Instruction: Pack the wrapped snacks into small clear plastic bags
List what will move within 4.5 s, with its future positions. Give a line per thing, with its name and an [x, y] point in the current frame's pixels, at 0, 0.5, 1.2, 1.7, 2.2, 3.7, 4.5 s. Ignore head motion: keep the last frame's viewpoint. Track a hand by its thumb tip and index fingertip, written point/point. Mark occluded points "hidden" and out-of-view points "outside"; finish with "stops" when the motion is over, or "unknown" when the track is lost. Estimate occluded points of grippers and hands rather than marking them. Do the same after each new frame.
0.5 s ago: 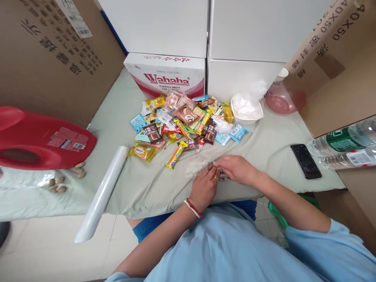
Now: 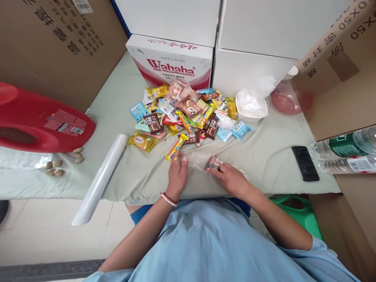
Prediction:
red-brown snack packet: [214, 164] [216, 163] [217, 162] [210, 161] [216, 164] [285, 99] hidden
clear plastic sheet: [209, 163] [218, 163] [224, 167] [212, 161] [217, 164] [285, 99] hidden
clear plastic sheet: hidden hidden hidden hidden hidden [264, 90] [257, 85]
left hand: [188, 159]/[183, 151] [217, 166]/[219, 168] [220, 173]/[223, 166] [213, 172]/[216, 170] [215, 168]/[216, 164] [174, 183]/[180, 176] [174, 184]/[180, 178]
right hand: [218, 176]/[206, 170] [215, 179]/[207, 173] [236, 172]/[237, 169] [216, 158]/[215, 160] [222, 161]/[219, 161] [293, 81]/[289, 85] [264, 75]/[264, 77]

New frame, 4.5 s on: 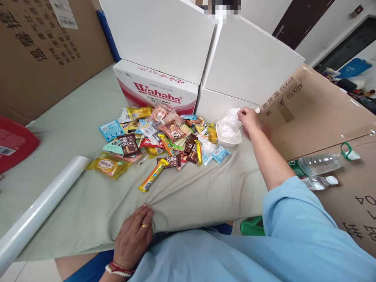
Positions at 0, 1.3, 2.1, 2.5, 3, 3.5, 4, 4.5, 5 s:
clear plastic sheet: [233, 118] [186, 193] [192, 197] [184, 194] [177, 185] [188, 195] [187, 193] [188, 196] [201, 196]
left hand: [146, 219]/[155, 210] [177, 205]/[173, 205] [178, 199]/[181, 201] [159, 190]/[161, 194] [147, 202]/[143, 203] [171, 192]/[169, 187] [157, 191]/[162, 198] [145, 216]/[122, 210] [186, 203]/[188, 189]
right hand: [238, 112]/[238, 113] [188, 200]/[191, 184] [194, 185]/[197, 186] [198, 186]/[202, 183] [190, 185]/[195, 173] [194, 202]/[195, 176] [211, 203]/[210, 191] [220, 191]/[220, 192] [225, 198]/[225, 199]

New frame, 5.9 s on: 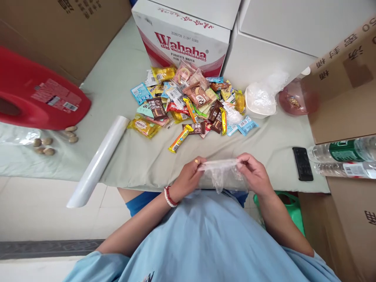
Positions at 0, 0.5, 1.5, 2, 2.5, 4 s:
clear plastic sheet: [221, 172] [242, 164] hidden hidden hidden hidden
clear plastic sheet: [234, 117] [234, 117] [234, 117] [233, 115] [204, 159] [207, 163]
left hand: [206, 169]/[211, 169] [217, 187]/[224, 172] [207, 190]/[212, 182] [196, 186]/[197, 184] [210, 168]/[204, 161] [201, 166]/[201, 170]
right hand: [236, 165]/[233, 165] [253, 148]/[245, 161] [273, 229]/[275, 218] [240, 124]/[237, 122] [211, 163]/[213, 164] [214, 158]/[209, 159]

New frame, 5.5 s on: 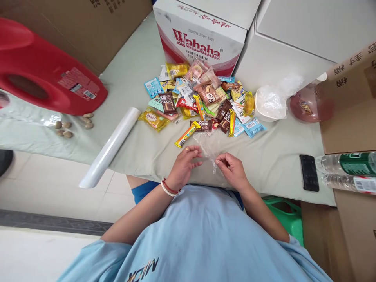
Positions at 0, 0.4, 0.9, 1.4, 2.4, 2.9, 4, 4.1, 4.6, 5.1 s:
clear plastic sheet: [209, 147] [210, 160] [213, 158] [209, 162] [214, 160] [225, 161] [217, 157] [218, 158] [220, 161] [220, 161]
yellow snack bar: [232, 122] [232, 122] [232, 122] [232, 122] [232, 122] [232, 122] [232, 122] [232, 122] [232, 122] [244, 110]
left hand: [202, 150]/[201, 150] [212, 158]/[211, 161] [209, 155]/[206, 158] [186, 144]/[181, 147] [188, 156]/[178, 150] [202, 169]/[202, 175] [174, 170]/[180, 173] [180, 164]/[187, 168] [206, 157]/[207, 147] [211, 165]/[209, 147]
right hand: [216, 161]/[216, 164] [218, 163]/[220, 165] [217, 162]/[219, 164] [241, 157]/[243, 159] [242, 173]/[244, 174] [246, 173]/[248, 176] [187, 183]/[183, 165] [186, 183]/[181, 168] [212, 163]/[207, 165] [238, 119]/[245, 110]

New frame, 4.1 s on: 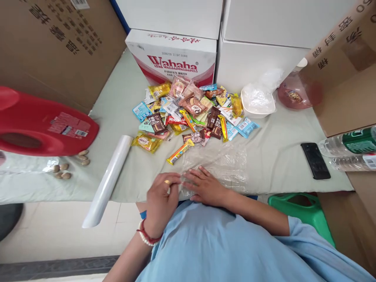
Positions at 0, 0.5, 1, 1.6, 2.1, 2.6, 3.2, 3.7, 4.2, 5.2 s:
dark brown cocoa snack packet: [215, 123] [215, 123] [215, 123] [217, 119] [217, 116] [218, 115] [219, 114] [223, 163] [231, 162] [213, 171]
yellow snack bar: [224, 128] [224, 128] [232, 112] [231, 118] stops
left hand: [178, 182]/[186, 184] [205, 168]/[204, 157] [211, 174]/[206, 156] [211, 173]/[205, 156] unknown
right hand: [190, 198]/[182, 184] [210, 173]/[206, 176] [229, 122]/[233, 112] [217, 126]/[224, 123] [224, 115]/[224, 121] unknown

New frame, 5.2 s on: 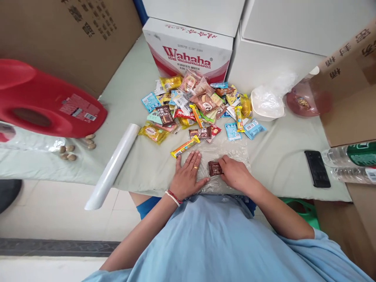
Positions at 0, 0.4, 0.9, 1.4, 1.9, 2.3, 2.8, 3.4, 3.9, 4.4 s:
clear plastic sheet: [219, 167] [219, 167] [219, 167] [219, 167] [215, 165] [219, 161] [211, 164] [213, 166] [228, 169] [214, 163]
left hand: [208, 178]/[202, 154] [198, 174]/[202, 162] [191, 177]/[196, 167] [175, 192]/[193, 189] [185, 160]/[184, 158] [209, 171]/[213, 165] [216, 170]/[216, 164] [204, 162]/[195, 154] [220, 175]/[224, 164] [217, 179]/[221, 168]
right hand: [223, 172]/[219, 166] [218, 173]/[216, 162] [218, 173]/[217, 163] [252, 196]/[235, 191] [245, 169]/[245, 172] [231, 147]/[228, 138] [222, 163]/[216, 160] [222, 179]/[211, 171] [237, 168]/[232, 163] [225, 164]/[224, 166]

